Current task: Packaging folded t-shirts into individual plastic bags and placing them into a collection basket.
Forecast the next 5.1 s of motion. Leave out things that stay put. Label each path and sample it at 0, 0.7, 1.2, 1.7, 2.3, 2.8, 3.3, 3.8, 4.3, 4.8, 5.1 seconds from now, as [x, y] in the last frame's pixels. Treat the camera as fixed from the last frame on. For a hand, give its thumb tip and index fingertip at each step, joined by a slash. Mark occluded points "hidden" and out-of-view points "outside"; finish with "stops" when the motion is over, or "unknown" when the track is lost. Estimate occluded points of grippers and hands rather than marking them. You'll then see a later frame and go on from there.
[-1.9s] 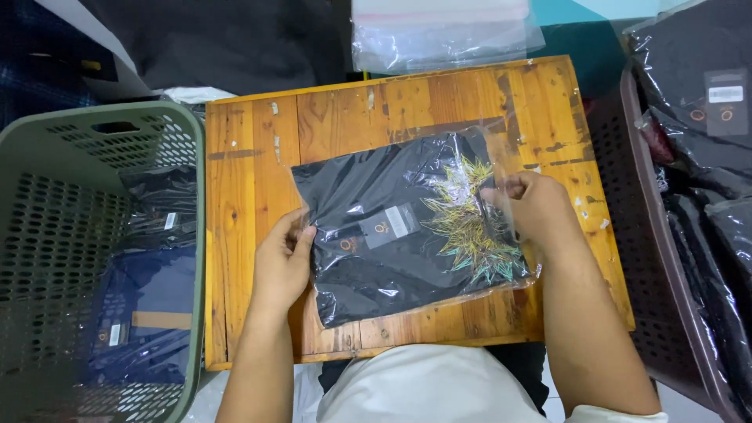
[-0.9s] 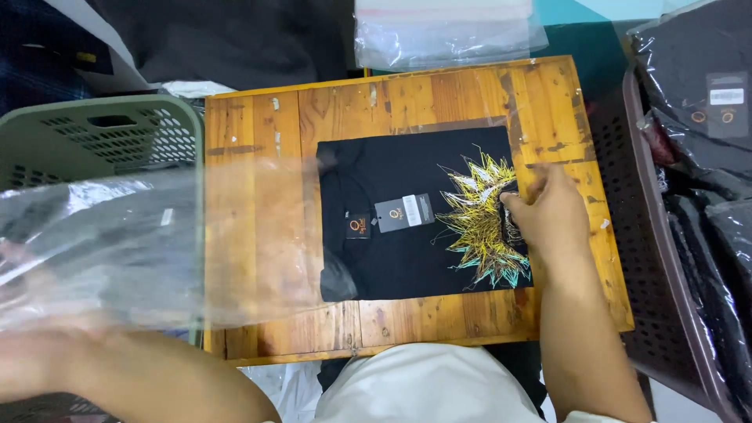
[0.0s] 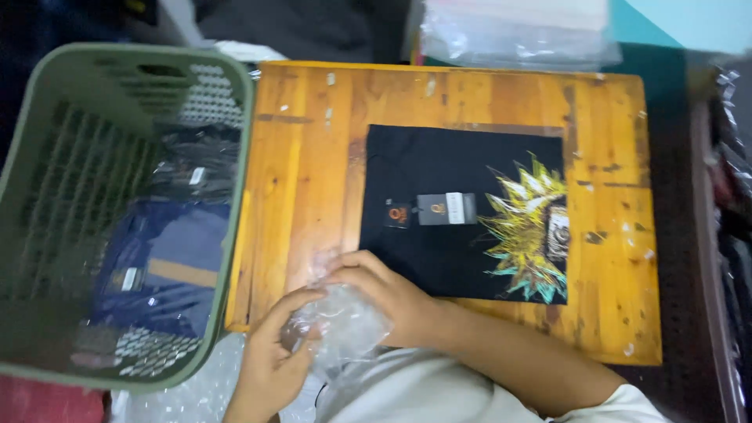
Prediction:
black t-shirt with yellow spiky print: [465, 214] [465, 214] [465, 214] [465, 214] [465, 214] [467, 211] [440, 210] [442, 213] [439, 205] stops
wrinkled clear plastic bag: [341, 325] [235, 395] [151, 396] hidden hidden hidden hidden hidden hidden hidden hidden
left hand: [320, 330]/[324, 299] [238, 414]/[214, 376] [170, 388]/[153, 399] [243, 342]/[242, 339] [285, 373]/[284, 345] [401, 278]/[386, 232] [363, 177]/[341, 147] [405, 267]/[392, 206] [372, 281]/[350, 235] [364, 281]/[348, 245] [362, 285]/[345, 241]
right hand: [343, 348]/[327, 282] [245, 366]/[240, 366] outside/[136, 421] outside [463, 225]/[459, 202] [522, 175]/[545, 136] [505, 250]/[543, 257] [507, 265]/[544, 231] [502, 281]/[535, 246] [496, 288]/[532, 246] [504, 289]/[529, 255]

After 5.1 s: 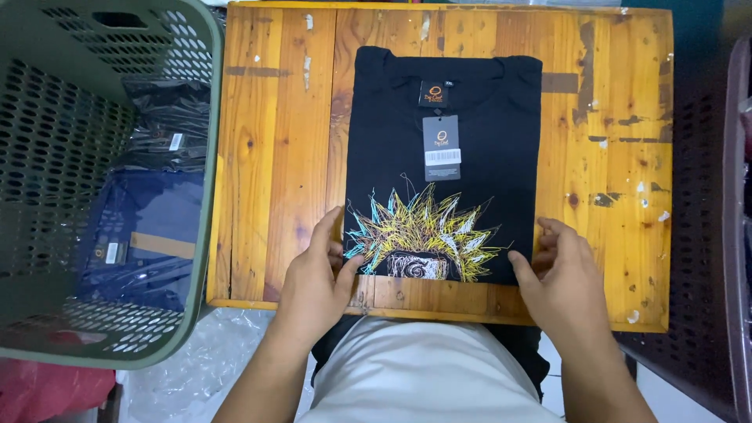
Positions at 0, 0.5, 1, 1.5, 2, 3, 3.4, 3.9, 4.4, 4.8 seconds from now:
left hand: [356, 259]/[335, 210] [353, 263]/[337, 214] [347, 259]/[335, 213] [351, 244]/[337, 203] [355, 264]/[349, 212] [438, 250]/[429, 199] [438, 254]/[432, 202] [436, 267]/[440, 229] [431, 287]/[427, 271] [423, 245]/[426, 240]
right hand: [512, 259]/[541, 221] [511, 253]/[533, 227] [513, 248]/[531, 225] [518, 240]/[535, 218] [517, 269]/[538, 210] [435, 245]/[440, 197] [441, 256]/[448, 207] [444, 270]/[452, 218] [445, 284]/[451, 275] [460, 246]/[459, 243]

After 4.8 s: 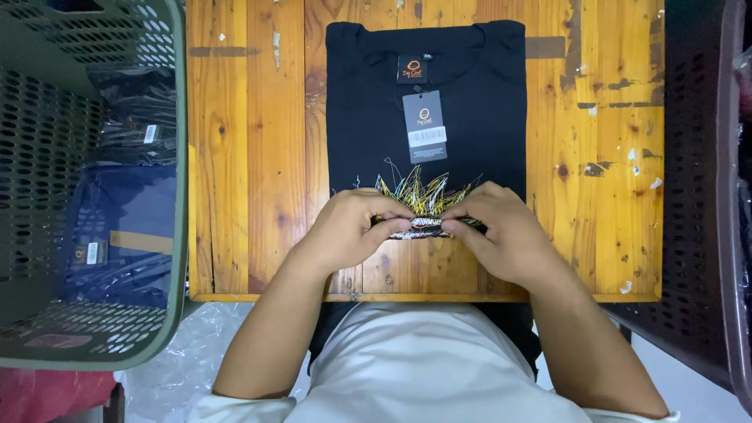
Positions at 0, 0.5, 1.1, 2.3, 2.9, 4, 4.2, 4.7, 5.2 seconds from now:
left hand: [409, 226]/[412, 222] [411, 230]/[413, 227] [421, 242]/[421, 237] [417, 242]/[417, 211] [426, 233]/[397, 162] [441, 97]/[413, 57] stops
right hand: [449, 226]/[447, 223] [440, 235]/[440, 227] [430, 242]/[429, 241] [450, 229]/[448, 189] [420, 259]/[451, 173] outside outside outside outside

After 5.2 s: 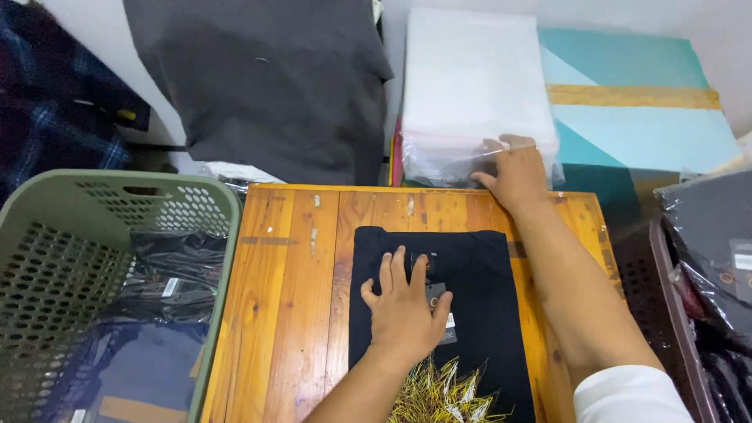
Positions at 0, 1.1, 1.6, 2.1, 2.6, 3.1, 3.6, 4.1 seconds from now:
smooth clear plastic bag: hidden [487, 99] [517, 224] [494, 291] [481, 318] [463, 334] [432, 253] [427, 255]
left hand: [446, 292]/[424, 259] [450, 294]/[425, 259] [432, 282]/[411, 245] [427, 335]/[425, 290] [404, 366]/[387, 304] [366, 409]/[348, 342] [363, 313]/[338, 284] [367, 316]/[339, 281]
right hand: [475, 173]/[487, 149] [505, 161]/[502, 162] [515, 273]/[512, 269] [495, 397]/[484, 384] [532, 374]/[561, 337] [541, 345]/[557, 325] [512, 252]/[546, 212] [483, 325]/[500, 275]

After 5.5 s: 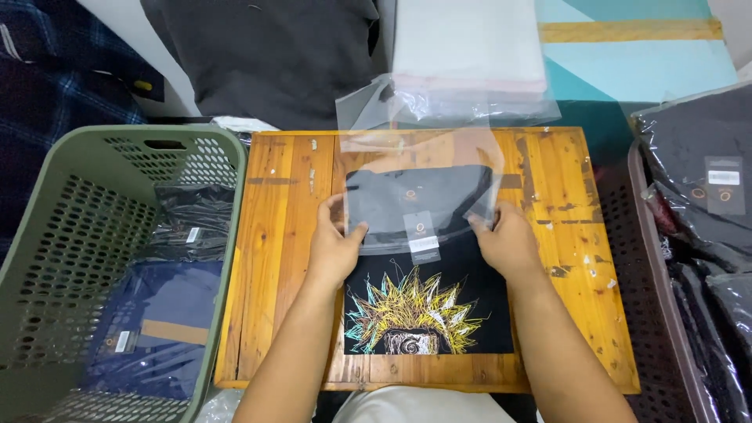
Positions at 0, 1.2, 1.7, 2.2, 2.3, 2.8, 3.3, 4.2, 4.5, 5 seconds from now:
black t-shirt with yellow spiky print: [425, 258] [437, 279] [450, 276] [451, 280] [460, 287] [478, 293] [478, 327] [494, 289] [499, 276] [493, 290]
smooth clear plastic bag: [419, 165] [361, 199] [360, 190] [347, 174] [348, 173] [366, 182] [366, 184] [377, 186] [369, 183] [360, 175]
left hand: [367, 225]/[340, 197] [365, 265]/[355, 240] [362, 243]/[350, 219] [323, 223]/[305, 209] [328, 225]/[309, 209] [382, 280]/[341, 222] [381, 236]/[381, 223] [384, 266]/[378, 249] [384, 264]/[384, 254] [382, 241]/[386, 238]
right hand: [472, 220]/[490, 220] [394, 301]/[420, 233] [386, 304]/[409, 241] [427, 277]/[424, 263] [439, 280]/[432, 265] [464, 290]/[460, 245] [456, 332]/[430, 289] [476, 262]/[465, 223] [500, 251]/[486, 219] [489, 262]/[473, 235]

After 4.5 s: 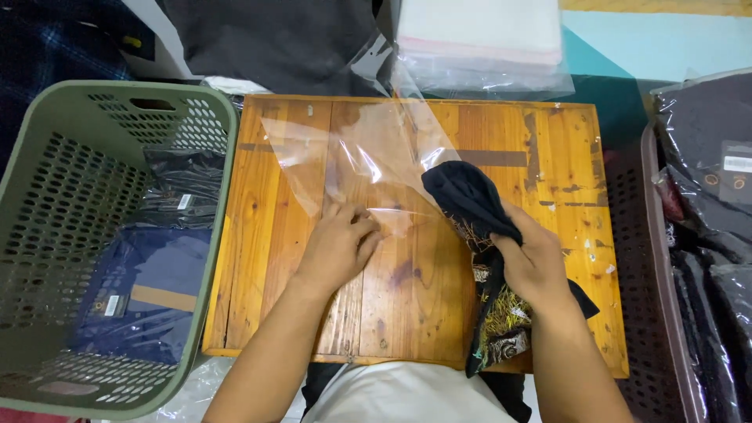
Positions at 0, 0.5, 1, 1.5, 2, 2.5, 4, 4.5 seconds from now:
black t-shirt with yellow spiky print: [497, 256] [490, 269] [475, 273] [464, 278] [462, 272] [461, 276] [485, 268] [482, 261]
smooth clear plastic bag: [367, 153] [357, 144] [380, 135] [387, 120] [419, 122] [428, 141] [438, 117] [421, 121]
left hand: [378, 239]/[379, 229] [377, 215]/[381, 212] [368, 206]/[381, 201] [394, 215]/[396, 200] [398, 236]/[397, 200] [357, 209]/[371, 168] [368, 205]/[361, 186] [385, 209]/[364, 171]
right hand: [499, 231]/[488, 196] [488, 242]/[473, 212] [461, 250]/[444, 209] [441, 247]/[431, 200] [445, 243]/[442, 193] [450, 253]/[433, 218] [477, 250]/[472, 206] [497, 243]/[496, 187]

